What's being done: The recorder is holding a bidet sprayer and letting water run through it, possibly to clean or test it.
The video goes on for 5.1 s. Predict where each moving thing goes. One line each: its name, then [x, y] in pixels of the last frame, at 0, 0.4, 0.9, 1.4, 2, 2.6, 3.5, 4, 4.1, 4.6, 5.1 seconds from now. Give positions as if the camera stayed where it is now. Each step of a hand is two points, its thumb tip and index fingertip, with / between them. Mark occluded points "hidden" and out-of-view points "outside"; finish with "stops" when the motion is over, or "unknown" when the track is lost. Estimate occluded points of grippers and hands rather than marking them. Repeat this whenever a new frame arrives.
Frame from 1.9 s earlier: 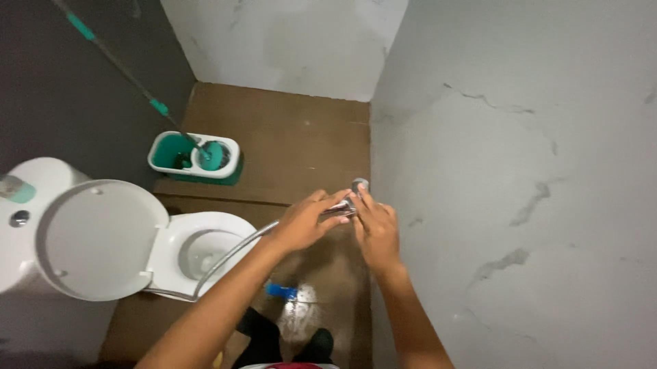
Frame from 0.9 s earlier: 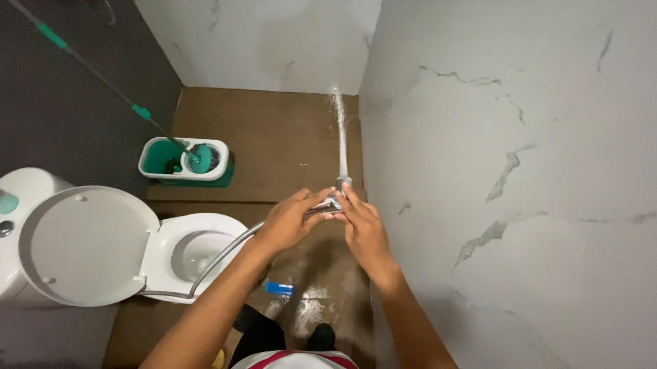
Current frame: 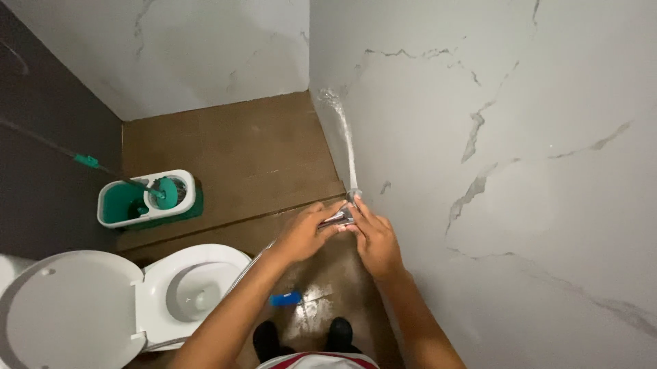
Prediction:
chrome bidet sprayer with hose: [343, 216] [322, 240] [271, 255] [216, 251] [153, 237] [161, 249] [294, 246] [295, 254] [294, 253] [264, 246] [207, 244]
left hand: [339, 229]/[342, 201] [321, 253]/[324, 225] [269, 268]/[272, 239] [216, 264]/[213, 238] [155, 251]/[141, 220] [165, 260]/[154, 233] [289, 260]/[295, 234] [293, 265]/[299, 242] [292, 265]/[296, 244] [264, 257]/[267, 237] [207, 256]/[207, 240]
right hand: [355, 229]/[351, 205] [331, 250]/[331, 228] [280, 266]/[276, 242] [235, 258]/[217, 236] [180, 240]/[148, 220] [192, 249]/[157, 231] [302, 258]/[304, 234] [308, 267]/[306, 243] [307, 264]/[303, 241] [272, 254]/[267, 233] [223, 247]/[208, 232]

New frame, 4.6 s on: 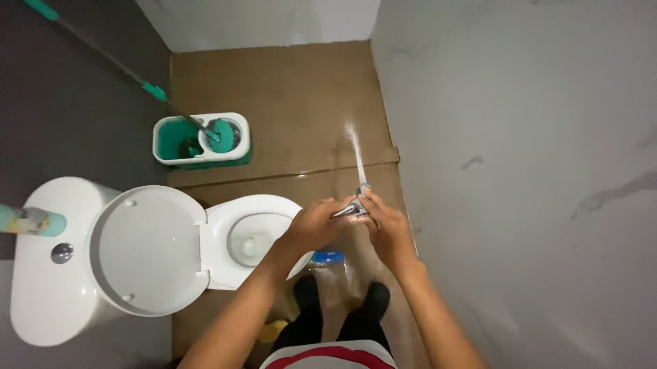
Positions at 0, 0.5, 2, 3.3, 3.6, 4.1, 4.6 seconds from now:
chrome bidet sprayer with hose: [354, 208] [296, 199] [383, 224] [296, 170] [295, 153] [347, 118] [362, 155]
left hand: [356, 220]/[355, 199] [298, 211]/[295, 194] [378, 235]/[379, 226] [301, 183]/[298, 157] [298, 168]/[294, 140] [353, 134]/[351, 107] [364, 171]/[363, 148]
right hand: [361, 217]/[361, 195] [311, 203]/[299, 186] [390, 237]/[393, 214] [315, 176]/[302, 153] [314, 159]/[300, 137] [365, 128]/[356, 102] [381, 169]/[372, 144]

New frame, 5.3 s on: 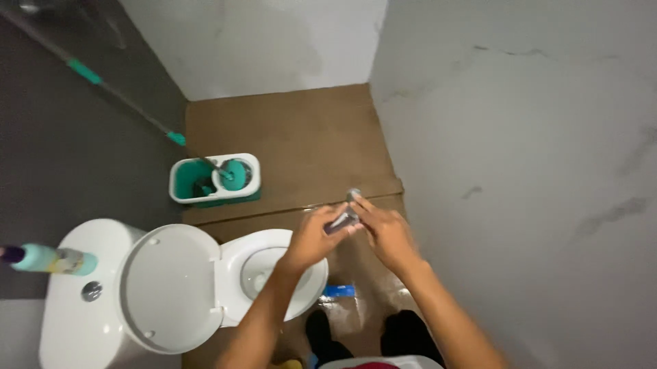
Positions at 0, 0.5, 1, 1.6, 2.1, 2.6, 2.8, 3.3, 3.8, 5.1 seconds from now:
chrome bidet sprayer with hose: [344, 219] [337, 217] [377, 148] [350, 195] [350, 218] [347, 218] [347, 216] [343, 211] [342, 213] [340, 205]
left hand: [353, 230]/[345, 204] [349, 227]/[334, 204] [389, 161]/[370, 130] [363, 205]/[342, 181] [358, 226]/[342, 205] [354, 228]/[338, 207] [359, 224]/[339, 202] [356, 220]/[334, 196] [355, 224]/[334, 200] [353, 215]/[333, 191]
right hand: [365, 226]/[353, 206] [354, 218]/[345, 204] [396, 149]/[382, 130] [368, 190]/[350, 180] [364, 213]/[349, 202] [367, 213]/[348, 204] [368, 207]/[346, 202] [363, 203]/[344, 197] [356, 207]/[342, 200] [358, 199]/[341, 190]

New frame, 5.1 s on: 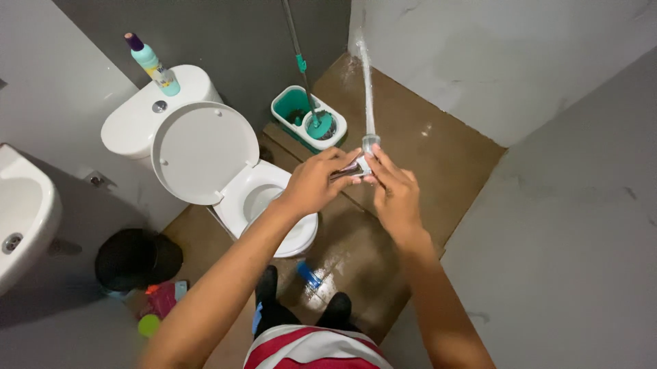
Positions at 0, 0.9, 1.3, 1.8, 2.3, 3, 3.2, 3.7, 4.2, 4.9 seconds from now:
chrome bidet sprayer with hose: [356, 167] [353, 173] [350, 174] [341, 181] [339, 185] [353, 195] [361, 200] [384, 224] [419, 262] [401, 239]
left hand: [356, 182]/[361, 150] [353, 187]/[348, 169] [350, 189]/[350, 162] [343, 195]/[344, 165] [339, 199]/[341, 171] [351, 208]/[356, 188] [357, 212]/[365, 190] [379, 237]/[393, 213] [411, 274]/[430, 253] [394, 251]/[410, 230]
right hand: [376, 180]/[368, 157] [377, 185]/[366, 161] [373, 184]/[361, 162] [363, 191]/[352, 169] [357, 195]/[349, 175] [370, 209]/[366, 187] [377, 215]/[373, 194] [392, 239]/[395, 218] [421, 278]/[433, 256] [407, 257]/[414, 235]

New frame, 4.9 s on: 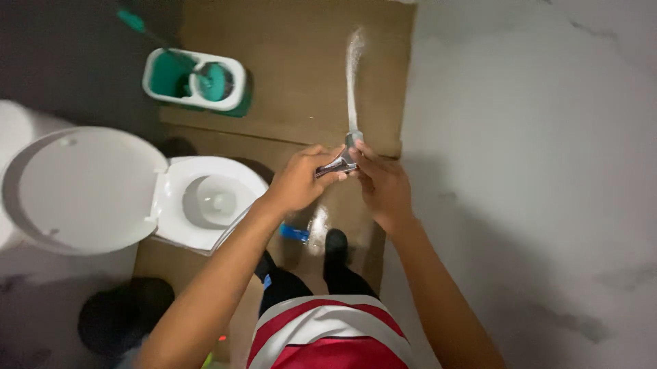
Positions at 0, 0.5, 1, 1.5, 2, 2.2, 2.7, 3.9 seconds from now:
chrome bidet sprayer with hose: [343, 162] [259, 150] [269, 155] [296, 147] [338, 152] [365, 160] [372, 168] [313, 169]
left hand: [343, 178]/[346, 148] [268, 168]/[256, 138] [276, 168]/[262, 143] [301, 162]/[296, 143] [340, 168]/[342, 135] [365, 174]/[371, 145] [367, 180]/[380, 153] [316, 190]/[313, 156]
right hand: [358, 174]/[352, 150] [282, 152]/[264, 135] [290, 155]/[273, 140] [317, 152]/[304, 139] [353, 160]/[347, 140] [378, 170]/[376, 147] [387, 182]/[387, 160] [335, 176]/[320, 156]

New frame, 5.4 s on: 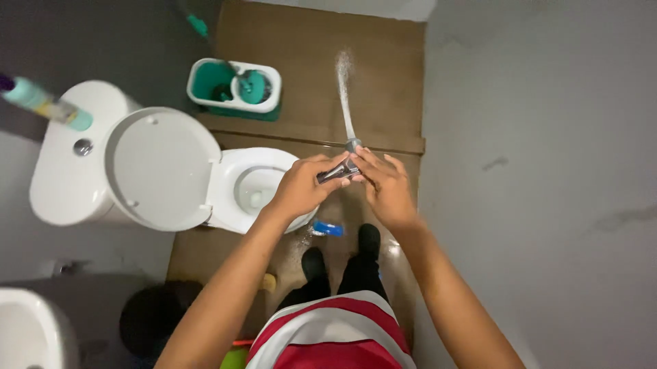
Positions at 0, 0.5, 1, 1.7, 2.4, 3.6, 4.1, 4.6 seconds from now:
chrome bidet sprayer with hose: [344, 168] [334, 174] [400, 185] [390, 157] [350, 145] [376, 176] [314, 166] [359, 170]
left hand: [345, 185]/[348, 153] [335, 188]/[337, 162] [394, 196]/[413, 173] [389, 170]/[400, 144] [352, 159]/[357, 132] [376, 188]/[384, 164] [317, 180]/[316, 156] [361, 183]/[367, 158]
right hand: [370, 179]/[353, 155] [346, 182]/[343, 162] [414, 198]/[413, 176] [400, 168]/[402, 147] [366, 152]/[359, 132] [386, 185]/[388, 162] [328, 173]/[320, 151] [372, 180]/[370, 155]

